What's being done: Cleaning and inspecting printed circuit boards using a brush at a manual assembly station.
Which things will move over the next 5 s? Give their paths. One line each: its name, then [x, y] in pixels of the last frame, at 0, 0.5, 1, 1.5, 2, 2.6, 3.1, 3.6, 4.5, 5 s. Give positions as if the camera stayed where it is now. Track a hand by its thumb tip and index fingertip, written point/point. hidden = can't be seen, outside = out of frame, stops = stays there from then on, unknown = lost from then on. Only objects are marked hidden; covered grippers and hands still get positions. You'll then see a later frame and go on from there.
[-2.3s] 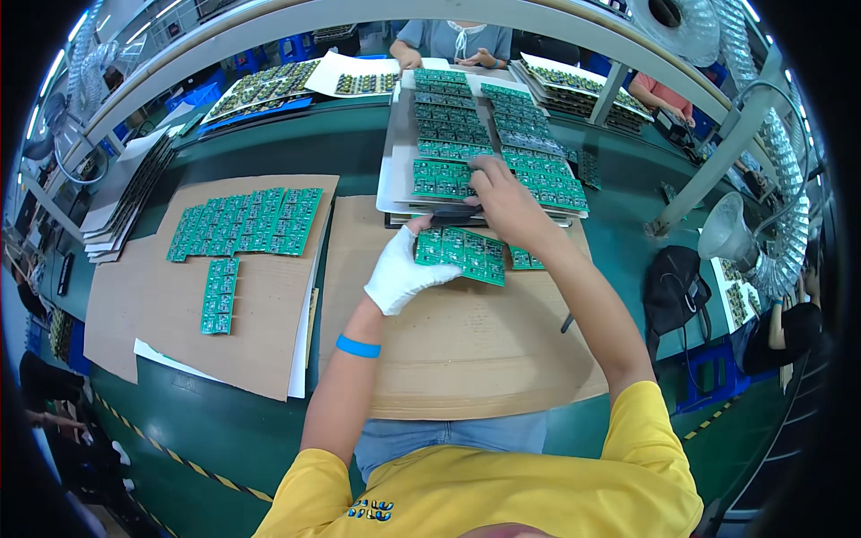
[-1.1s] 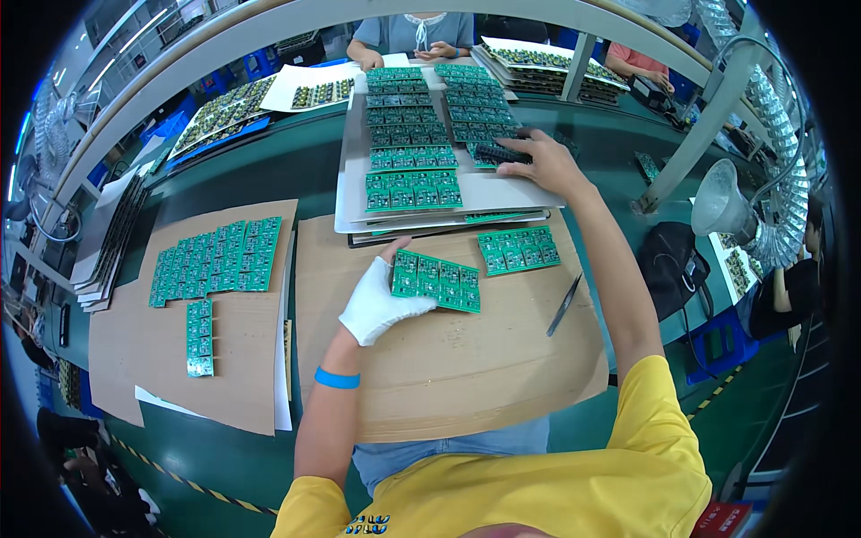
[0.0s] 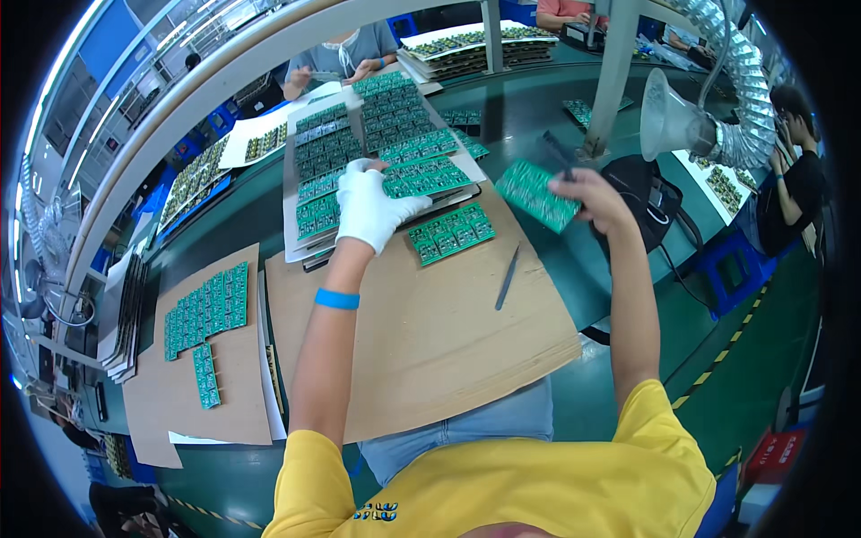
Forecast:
black cleaning brush: [562, 159] [416, 276] [501, 119] [556, 119] [431, 246] [495, 104] [603, 143] [455, 321] [408, 401] [477, 324]
green circuit board panel: [538, 195] [427, 319] [444, 320] [358, 293] [352, 280] stops
green circuit board panel: [470, 144] [470, 144] [479, 146] [526, 136] [425, 298] [431, 298] [419, 287] [408, 289] stops
green circuit board panel: [461, 120] [461, 120] [461, 120] [461, 120] [461, 120] [482, 122] [528, 146] [392, 378] [400, 379] [373, 379]
left hand: [419, 203]/[385, 169] [420, 205]/[390, 173] [445, 338]/[434, 280] [366, 322]/[350, 282] [372, 308]/[348, 273] [418, 342]/[415, 309] [408, 322]/[397, 291] [435, 406]/[385, 342] [430, 402]/[396, 348] [398, 409]/[363, 345]
right hand: [551, 180]/[554, 187] [429, 309]/[438, 292] [497, 137]/[509, 143] [549, 130]/[557, 131] [443, 271]/[451, 255] [481, 114]/[491, 119] [563, 159]/[574, 163] [445, 355]/[446, 328] [443, 393]/[419, 380] [467, 356]/[469, 327]

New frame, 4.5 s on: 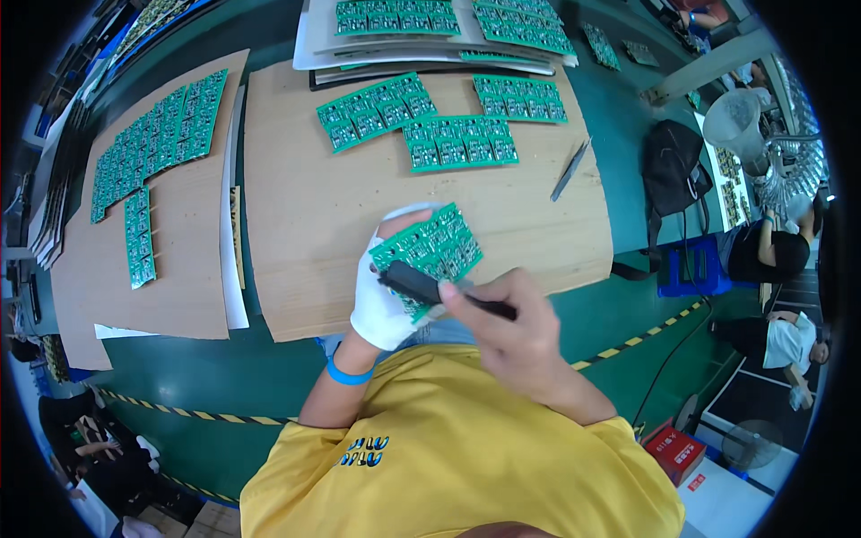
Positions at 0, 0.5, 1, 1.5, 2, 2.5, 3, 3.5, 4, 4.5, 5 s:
black cleaning brush: [441, 291] [541, 212] [513, 190] [514, 188] [507, 175] [450, 191] [394, 213] [396, 217] [395, 219] [392, 221] [389, 223]
green circuit board panel: [428, 258] [394, 254] [415, 212] [413, 219] [412, 226] [379, 286] [66, 199] [88, 203] [87, 184] [89, 171] [90, 171]
green circuit board panel: hidden hidden hidden hidden hidden [99, 194] [99, 194] [99, 194] [103, 174] [105, 161] [105, 163]
left hand: [469, 295]/[432, 214] [436, 301]/[390, 203] [408, 270]/[411, 208] [405, 255]/[410, 213] [281, 243]/[377, 220] [344, 287]/[385, 269] [77, 218]/[63, 208] [97, 212]/[81, 199] [107, 195]/[92, 176] [106, 177]/[96, 167] [103, 167]/[94, 163]
right hand: [484, 285]/[469, 265] [519, 245]/[529, 212] [480, 223]/[483, 211] [488, 205]/[478, 207] [484, 197]/[473, 197] [442, 228]/[434, 203] [408, 239]/[404, 216] stops

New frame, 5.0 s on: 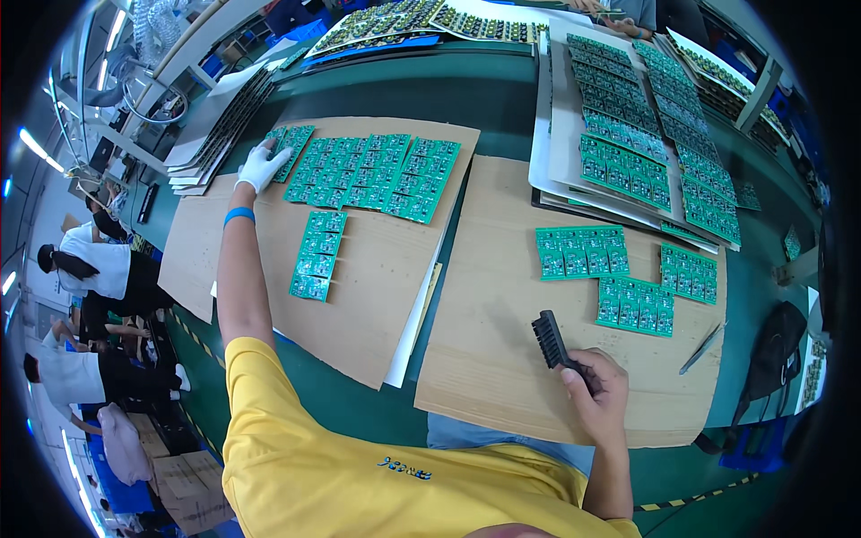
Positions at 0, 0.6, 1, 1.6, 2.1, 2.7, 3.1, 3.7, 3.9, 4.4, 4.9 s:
black cleaning brush: [557, 350] [554, 351] [548, 355] [541, 364] [691, 326] [736, 205] [774, 343] [597, 388] [600, 382] [619, 384] [677, 393]
green circuit board panel: hidden hidden hidden hidden [757, 234] [726, 201] [731, 349] [581, 395] [582, 400] [588, 391] [571, 390]
green circuit board panel: [422, 179] [422, 179] [422, 179] [421, 170] [401, 157] stops
green circuit board panel: [379, 171] [379, 171] [379, 171] [386, 150] [380, 139] [374, 153] stops
green circuit board panel: [346, 171] [346, 171] [345, 149] [337, 151] hidden hidden hidden hidden hidden hidden hidden
green circuit board panel: [320, 171] [320, 171] [323, 140] [314, 153] hidden hidden hidden hidden hidden hidden hidden
green circuit board panel: [300, 171] [304, 157] [307, 147] [298, 154] hidden hidden hidden hidden hidden hidden hidden
left hand: [286, 148]/[276, 137] [333, 163]/[323, 147] [342, 157]/[334, 138] [410, 181]/[399, 140] [382, 164]/[392, 129] [440, 345]/[465, 301] [614, 441]/[638, 388] [588, 424]/[583, 351] [587, 427]/[584, 361] [593, 425]/[589, 358] [573, 428]/[567, 341]
right hand: [567, 373]/[568, 356] [566, 373]/[567, 358] [562, 375]/[562, 359] [556, 384]/[557, 367] [682, 352]/[683, 336] [731, 203]/[738, 207] [745, 357]/[751, 351] [611, 412]/[615, 388] [611, 418]/[609, 387] [612, 427]/[606, 400] [651, 407]/[668, 388]

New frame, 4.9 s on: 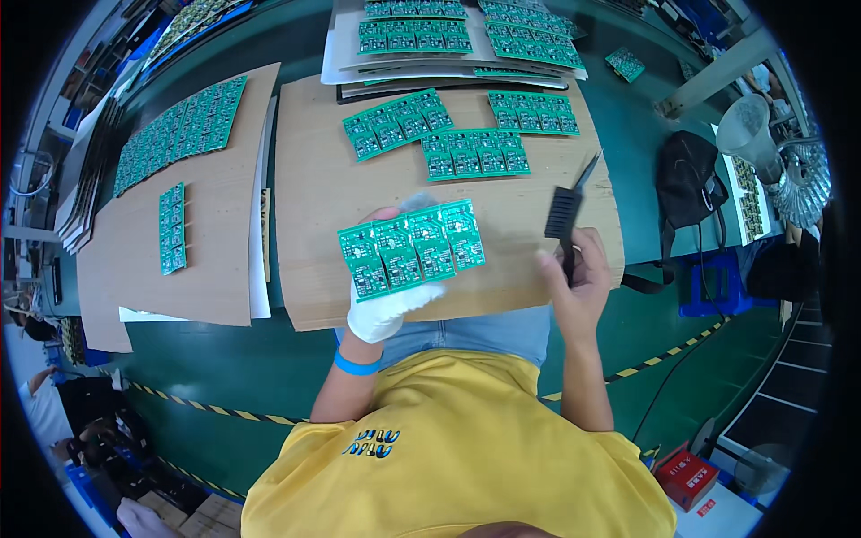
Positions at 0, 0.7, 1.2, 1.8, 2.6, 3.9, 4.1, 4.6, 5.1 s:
black cleaning brush: [565, 229] [525, 204] [516, 276] [561, 211] [441, 22] [591, 17] [635, 35] [639, 113] [519, 179]
green circuit board panel: [534, 50] [534, 50] [534, 50] [534, 50] [534, 50] [551, 56] [543, 40] [545, 21] [535, 21]
green circuit board panel: [412, 249] [434, 215] [484, 196] [551, 181] [435, 38] [420, 28] stops
green circuit board panel: [624, 65] [624, 65] [624, 65] [624, 65] [624, 65] [571, 23] [609, 32] [604, 109] [440, 224]
left hand: [444, 294]/[400, 207] [418, 232]/[417, 208] [461, 213]/[456, 166] [431, 58]/[429, 11] outside [537, 70]/[534, 32] [533, 58]/[532, 25] [530, 33]/outside [468, 266]/[421, 169]
right hand: [541, 253]/[551, 226] [494, 227]/[486, 218] [551, 194]/[479, 194] [583, 209]/[537, 178] [447, 64]/[455, 25] [571, 24]/[581, 31] [615, 43]/[620, 52] [620, 132]/[616, 129] [512, 213]/[511, 189]

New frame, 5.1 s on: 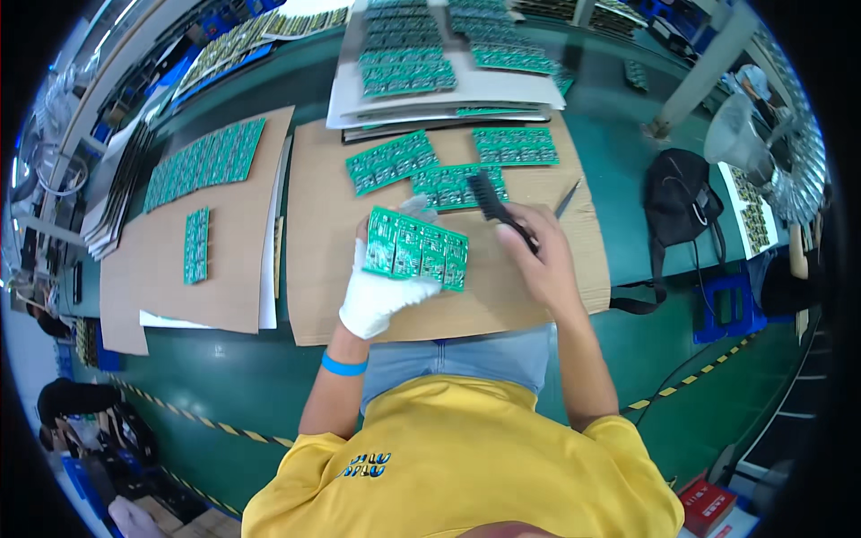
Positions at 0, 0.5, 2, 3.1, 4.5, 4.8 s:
black cleaning brush: [498, 210] [474, 246] [489, 235] [564, 83] [565, 72] [609, 84]
green circuit board panel: [409, 79] [409, 79] [409, 79] [409, 79] [418, 72] [411, 53]
green circuit board panel: [417, 249] [418, 277] [420, 247] [520, 88] [505, 83] [505, 83]
green circuit board panel: hidden hidden hidden hidden [549, 82] [578, 92]
left hand: [445, 287]/[406, 203] [442, 305]/[392, 251] [360, 246]/[395, 232] [490, 84]/[477, 56] [422, 100]/[416, 50] [412, 76]/[412, 33]
right hand: [491, 242]/[491, 219] [489, 285]/[458, 254] [464, 262]/[463, 240] [550, 111]/[550, 86] [555, 89]/[562, 93] [599, 100]/[601, 101]

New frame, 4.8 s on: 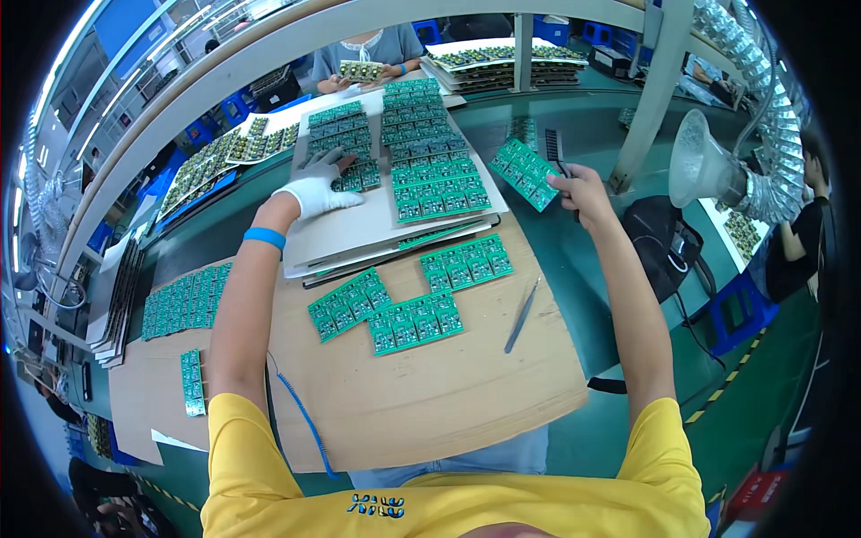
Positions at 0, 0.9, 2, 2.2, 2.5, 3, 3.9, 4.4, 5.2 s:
black cleaning brush: [556, 153] [427, 374] [454, 382] [485, 411] [440, 381] [454, 345] [434, 330] [431, 350] [519, 323]
green circuit board panel: [526, 174] [379, 409] [377, 422] [365, 425] [385, 399] [396, 375] [402, 387] [402, 394] [353, 202]
left hand: [359, 203]/[352, 153] [418, 433]/[375, 374] [415, 448]/[365, 395] [393, 456]/[358, 391] [391, 434]/[372, 388] [366, 413]/[375, 387] [387, 404]/[384, 386] [378, 406]/[387, 390] [336, 227]/[322, 202]
right hand: [548, 175]/[552, 175] [441, 397]/[433, 378] [471, 410]/[448, 396] [450, 427]/[446, 402] [431, 414]/[429, 394] [448, 379]/[446, 367] [417, 383]/[448, 332] [424, 388]/[445, 345] [508, 335]/[515, 332]

